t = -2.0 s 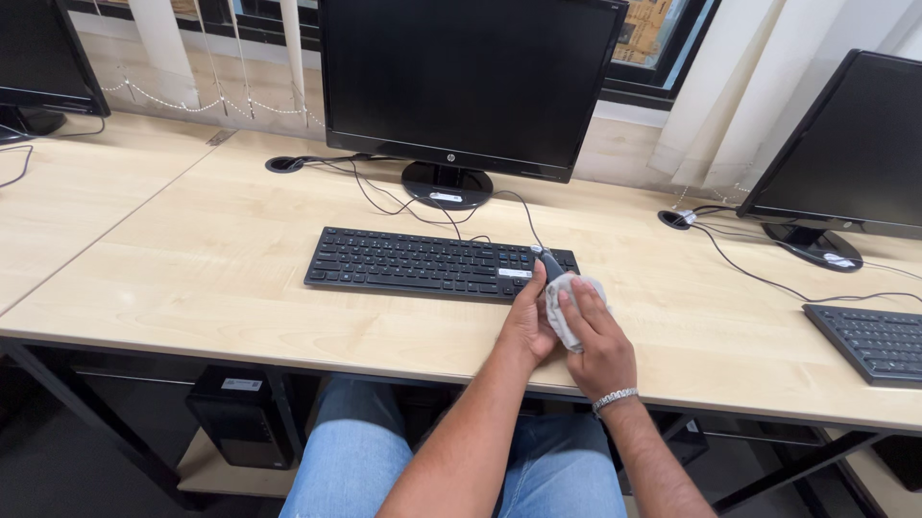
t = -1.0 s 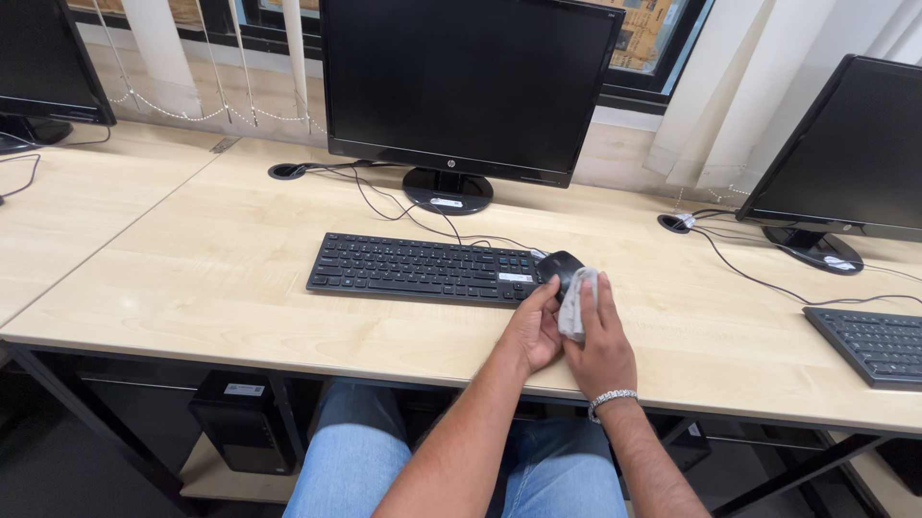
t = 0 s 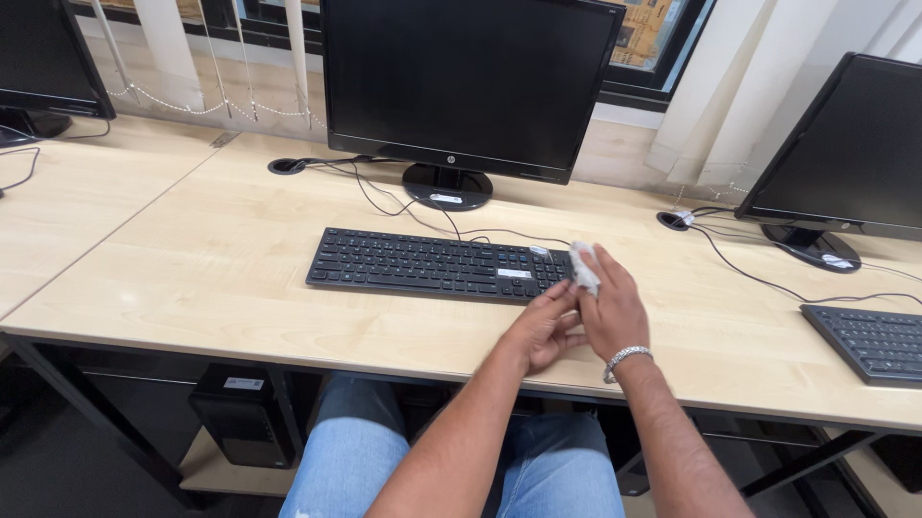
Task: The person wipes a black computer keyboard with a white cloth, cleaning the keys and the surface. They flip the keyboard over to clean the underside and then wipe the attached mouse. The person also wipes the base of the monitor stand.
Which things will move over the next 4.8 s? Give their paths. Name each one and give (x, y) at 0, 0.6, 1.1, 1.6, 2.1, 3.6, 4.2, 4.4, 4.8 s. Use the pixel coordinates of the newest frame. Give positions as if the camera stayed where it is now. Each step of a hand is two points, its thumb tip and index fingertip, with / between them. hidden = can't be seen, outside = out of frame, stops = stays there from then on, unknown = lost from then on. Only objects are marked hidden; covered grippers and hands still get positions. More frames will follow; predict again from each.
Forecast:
black wired mouse: (573, 283) (565, 269) (563, 266) (561, 263) (563, 291) (584, 281) (608, 296) (612, 295) (626, 293)
white cloth: (583, 268) (578, 275) (562, 281) (556, 297) (584, 275) (606, 332) (588, 347) (601, 349) (614, 331)
left hand: (575, 288)/(584, 281) (560, 280)/(572, 270) (564, 292)/(575, 277) (540, 279)/(568, 278) (544, 276)/(572, 282) (574, 289)/(554, 258) (610, 301)/(604, 291) (616, 311)/(610, 302) (553, 294)/(559, 281)
right hand: (581, 288)/(583, 254) (574, 288)/(578, 245) (558, 294)/(559, 256) (551, 326)/(537, 287) (580, 288)/(582, 252) (611, 299)/(619, 300) (593, 312)/(624, 288) (604, 316)/(616, 284) (614, 310)/(623, 284)

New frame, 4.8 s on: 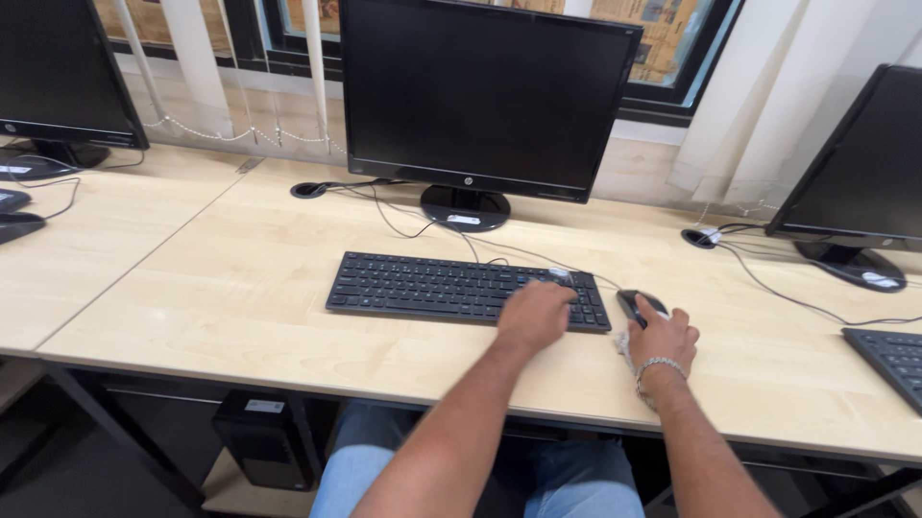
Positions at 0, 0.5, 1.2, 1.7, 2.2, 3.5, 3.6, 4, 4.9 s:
black wired mouse: (641, 307) (623, 294) (636, 307) stops
white cloth: (630, 345) (615, 324) (545, 303) (544, 311) (552, 304) (534, 292) (532, 293) (535, 294) (549, 280)
left hand: (565, 309)/(572, 295) (505, 271)/(499, 258) (503, 294)/(486, 269) (472, 292)/(452, 270) (479, 280)/(440, 279) (334, 252)/(325, 256) (329, 252)/(323, 248) (340, 267)/(329, 258) (465, 277)/(452, 252)
right hand: (630, 324)/(639, 297) (631, 316)/(644, 277) (554, 315)/(544, 289) (548, 323)/(542, 298) (555, 317)/(558, 292) (536, 309)/(536, 273) (533, 309)/(537, 273) (532, 310)/(534, 277) (557, 291)/(553, 270)

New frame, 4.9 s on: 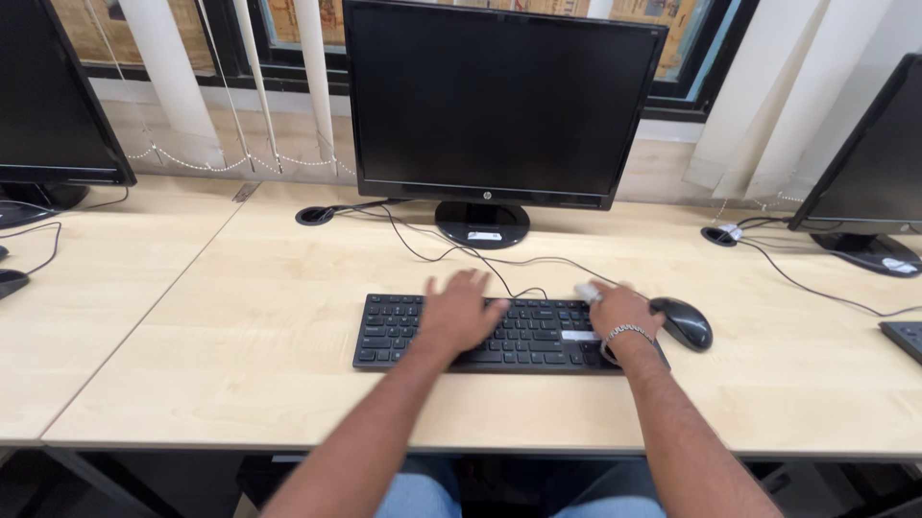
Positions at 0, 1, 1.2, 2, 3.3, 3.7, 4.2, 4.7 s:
white cloth: (588, 292) (577, 274) (585, 269) (538, 293) (547, 248) (527, 228) (496, 238) (514, 232)
left hand: (503, 300)/(483, 271) (496, 307)/(474, 294) (502, 307)/(479, 293) (523, 316)/(481, 292) (465, 255)/(465, 239) (452, 256)/(455, 242) (457, 240)/(438, 227) (468, 247)/(446, 234)
right hand: (598, 304)/(590, 281) (589, 279)/(576, 262) (597, 273)/(594, 249) (548, 300)/(544, 286) (563, 255)/(563, 245) (539, 245)/(537, 231) (488, 251)/(495, 239) (496, 235)/(504, 245)

